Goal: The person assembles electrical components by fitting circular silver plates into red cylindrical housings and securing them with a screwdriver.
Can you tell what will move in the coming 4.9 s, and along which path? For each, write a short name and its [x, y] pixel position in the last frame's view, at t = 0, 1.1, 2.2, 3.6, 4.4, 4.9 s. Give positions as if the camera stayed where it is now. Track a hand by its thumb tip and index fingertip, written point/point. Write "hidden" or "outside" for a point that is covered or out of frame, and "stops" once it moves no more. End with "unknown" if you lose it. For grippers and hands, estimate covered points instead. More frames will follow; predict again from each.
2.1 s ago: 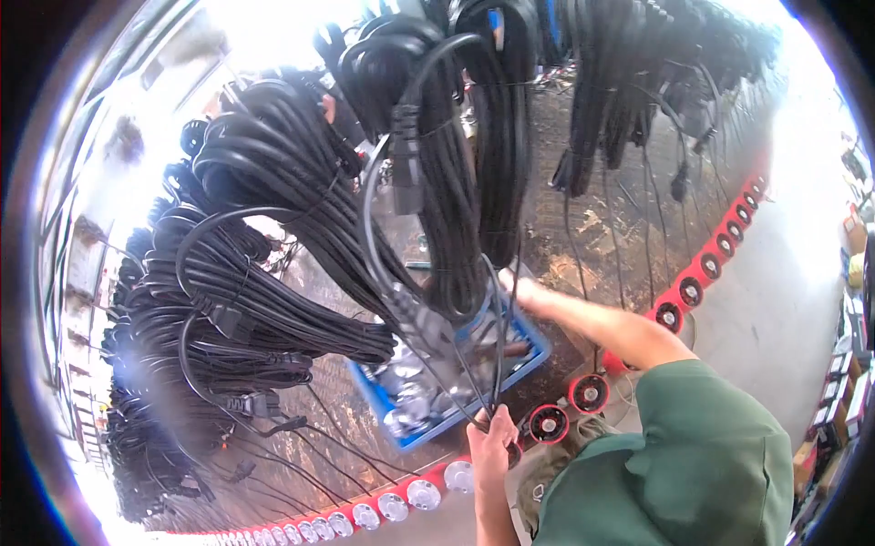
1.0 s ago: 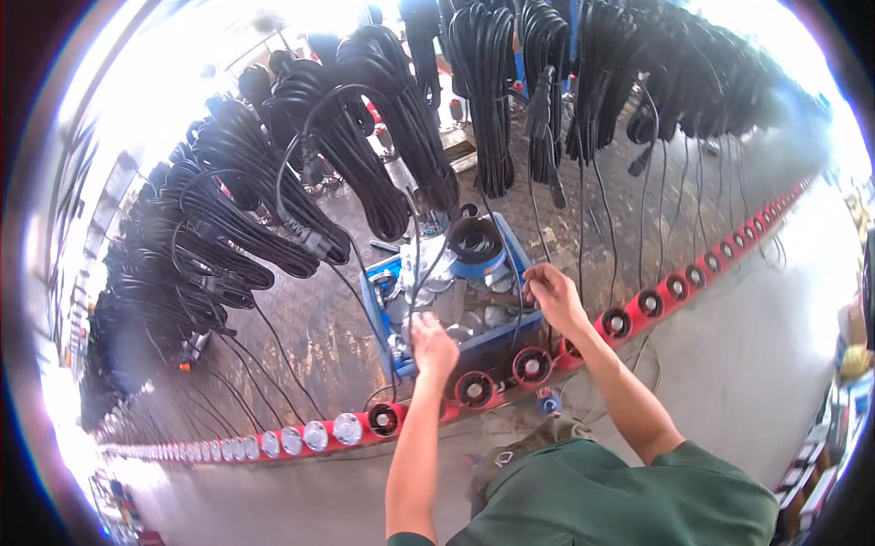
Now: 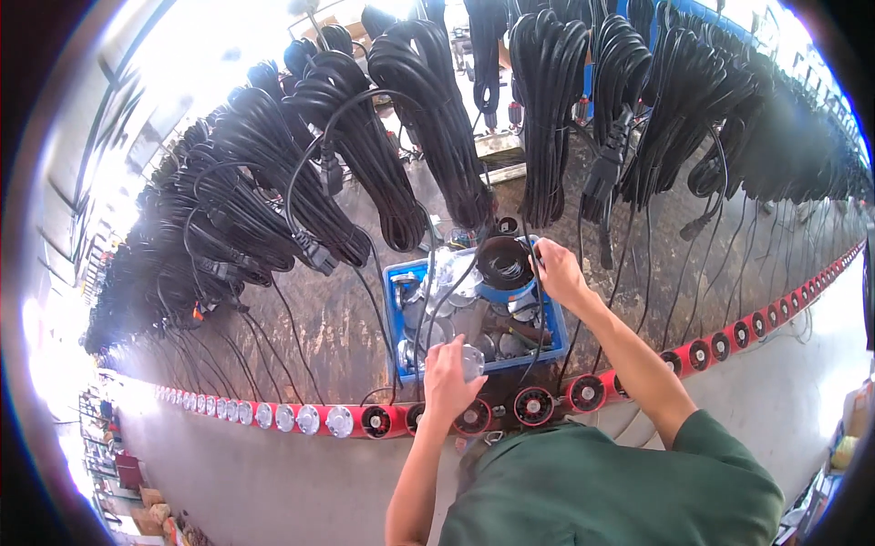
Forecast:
round silver plate: [469, 362] [466, 367] [378, 470] hidden hidden hidden
left hand: [482, 378]/[462, 336] [466, 390]/[451, 338] [373, 474]/[368, 456] [416, 422]/[384, 417] [423, 424]/[392, 415] [428, 421]/[394, 415]
right hand: [531, 257]/[536, 252] [487, 346]/[494, 335] [534, 268]/[533, 261] [414, 445]/[407, 436] [403, 436]/[401, 430] [407, 407]/[405, 401]

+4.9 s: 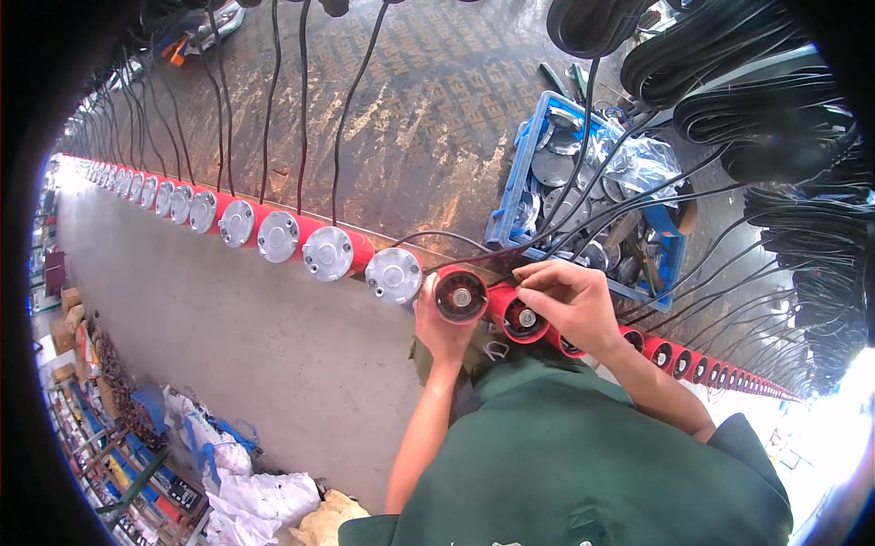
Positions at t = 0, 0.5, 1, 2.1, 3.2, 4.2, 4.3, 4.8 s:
round silver plate: hidden [442, 312] [425, 355] [470, 303] [462, 298] stops
left hand: [482, 299]/[440, 274] [467, 309]/[433, 285] [418, 327]/[417, 315] [477, 341]/[422, 298] [479, 322]/[450, 284] [478, 321]/[456, 288] stops
right hand: [523, 298]/[520, 286] [472, 307]/[463, 289] [468, 308]/[461, 286] [489, 305]/[490, 289] [491, 302]/[488, 282] stops

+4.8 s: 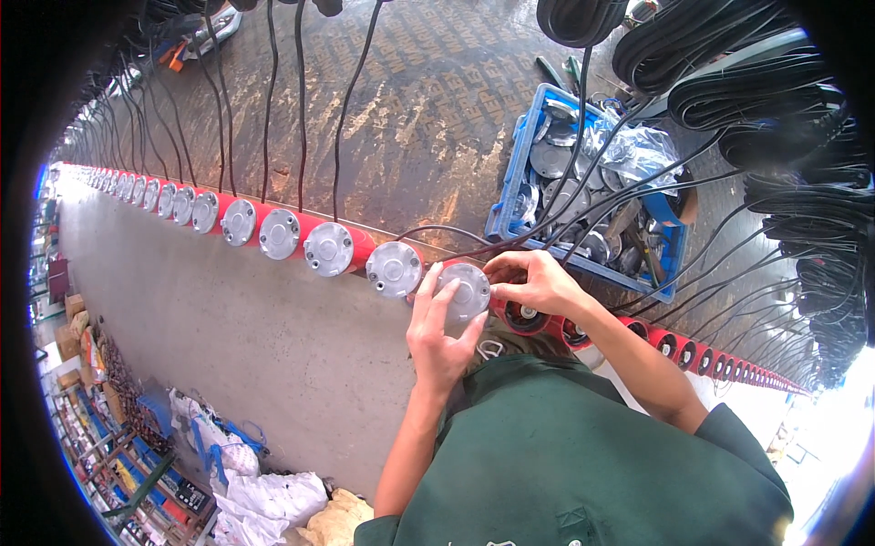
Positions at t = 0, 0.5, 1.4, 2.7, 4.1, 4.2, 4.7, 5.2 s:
hammer: [622, 224] [622, 224] [638, 219] [583, 288] [505, 291] [507, 290] [515, 272] [523, 274]
left hand: [480, 314]/[458, 281] [478, 311]/[458, 284] [474, 305]/[455, 280] [479, 302]/[436, 265] [494, 293]/[441, 254] [496, 291]/[444, 254] [499, 285]/[448, 255] [507, 286]/[443, 253]
right hand: [491, 291]/[486, 274] [505, 277]/[499, 265] [636, 248]/[643, 248] [576, 332]/[578, 331] [518, 320]/[528, 312] [518, 318]/[529, 310] [532, 310]/[543, 302] [528, 318]/[536, 304]

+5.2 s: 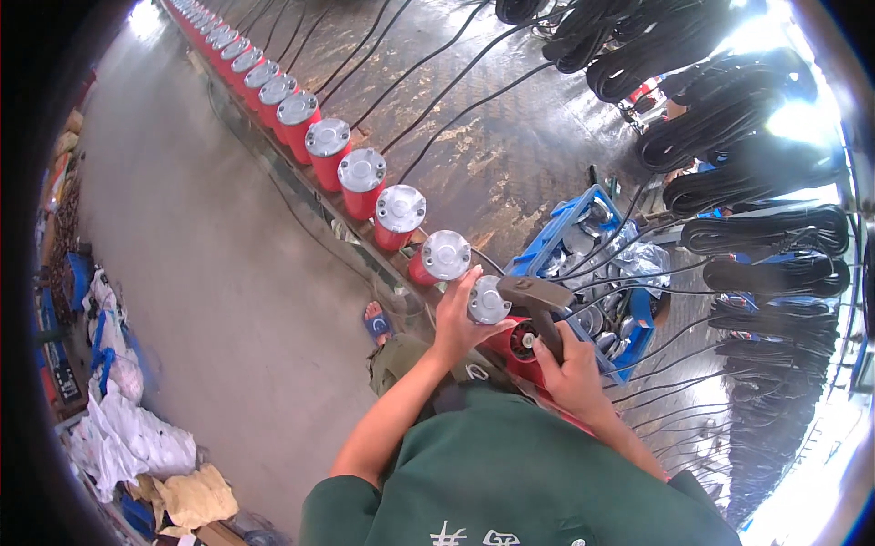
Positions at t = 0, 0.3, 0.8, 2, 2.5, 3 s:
hammer: [539, 308] [529, 305] [541, 322] [591, 313] stops
green-handled pliers: hidden hidden hidden [632, 323] [608, 350] [554, 347]
left hand: [509, 320]/[477, 268] [508, 320]/[477, 268] [496, 312]/[467, 266] [569, 354]/[580, 319] [599, 355]/[593, 353] [504, 384]/[495, 344]
right hand: [530, 344]/[537, 338] [532, 344]/[539, 342] [544, 352]/[550, 343] [625, 333]/[633, 331] [607, 360]/[605, 339] [558, 372]/[551, 356]

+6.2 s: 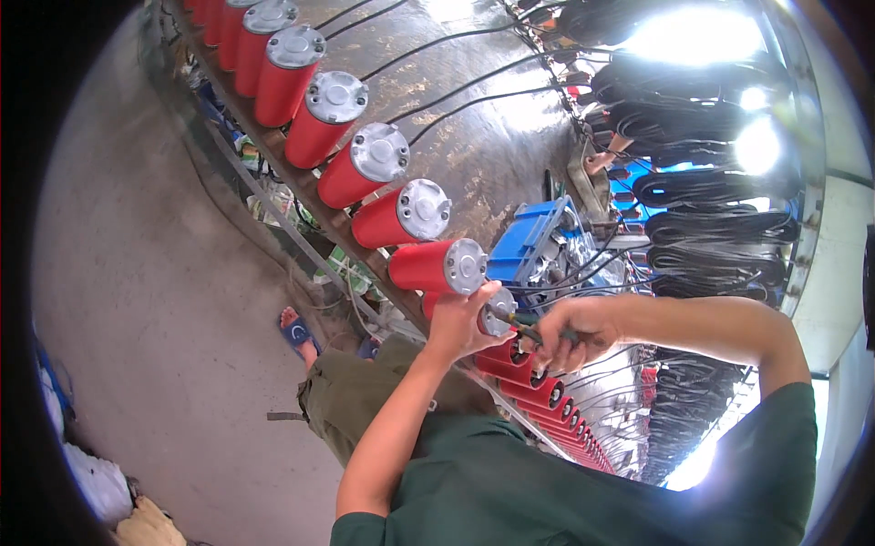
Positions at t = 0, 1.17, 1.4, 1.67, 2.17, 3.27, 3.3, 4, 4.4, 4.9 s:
green-handled pliers: [530, 326] [534, 312] [535, 311] [536, 309] [539, 340] [537, 313] stops
right hand: [553, 353]/[548, 341] [572, 317]/[558, 297] [574, 307]/[556, 289] [577, 306]/[552, 287] [564, 372]/[553, 356] [574, 334]/[559, 317] [574, 332]/[558, 315] [578, 336]/[559, 315] [579, 335]/[563, 312] [580, 326]/[565, 306]

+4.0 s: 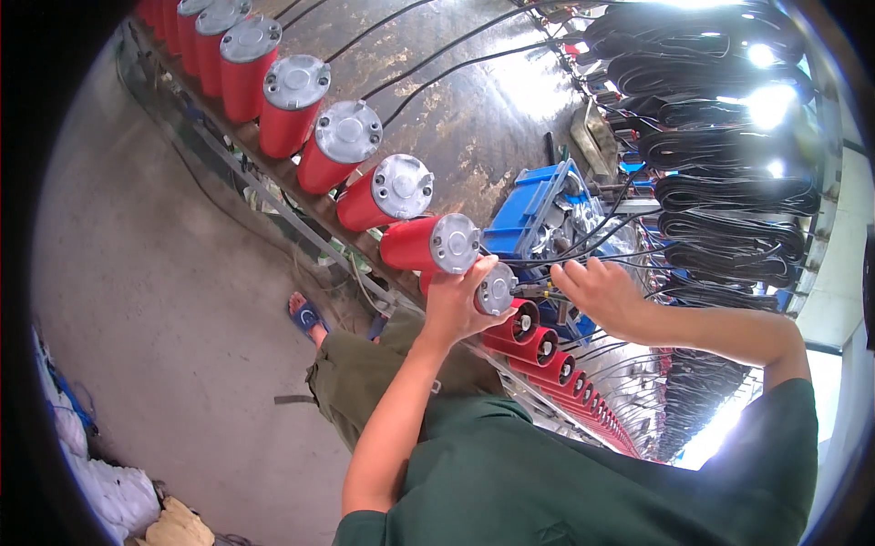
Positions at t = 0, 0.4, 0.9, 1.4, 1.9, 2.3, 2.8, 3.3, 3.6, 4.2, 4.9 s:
round silver plate: [495, 288] [495, 288] [495, 289] [494, 289] [495, 289] [489, 289] [523, 293] stops
round silver plate: hidden hidden hidden hidden hidden hidden hidden [500, 220] [517, 221] [540, 251] [538, 295]
green-handled pliers: [539, 289] [541, 286] [546, 291] [541, 283] [543, 289] [544, 324] hidden hidden hidden hidden hidden
left hand: [509, 310]/[494, 261] [510, 308]/[496, 261] [509, 308]/[494, 261] [510, 308]/[496, 261] [509, 309]/[495, 261] [498, 307]/[481, 260] [540, 294]/[548, 280] [499, 226]/[496, 217] [516, 224]/[509, 214] [551, 215]/[552, 217] [546, 267]/[546, 265]
right hand: [586, 310]/[565, 288] [588, 309]/[570, 285] [589, 299]/[571, 278] [586, 287]/[571, 273] [586, 315]/[575, 294] [556, 360]/[558, 347] [563, 312]/[585, 288] [582, 263]/[584, 258] [578, 261]/[579, 259] [581, 259]/[584, 254] [602, 261]/[598, 259]

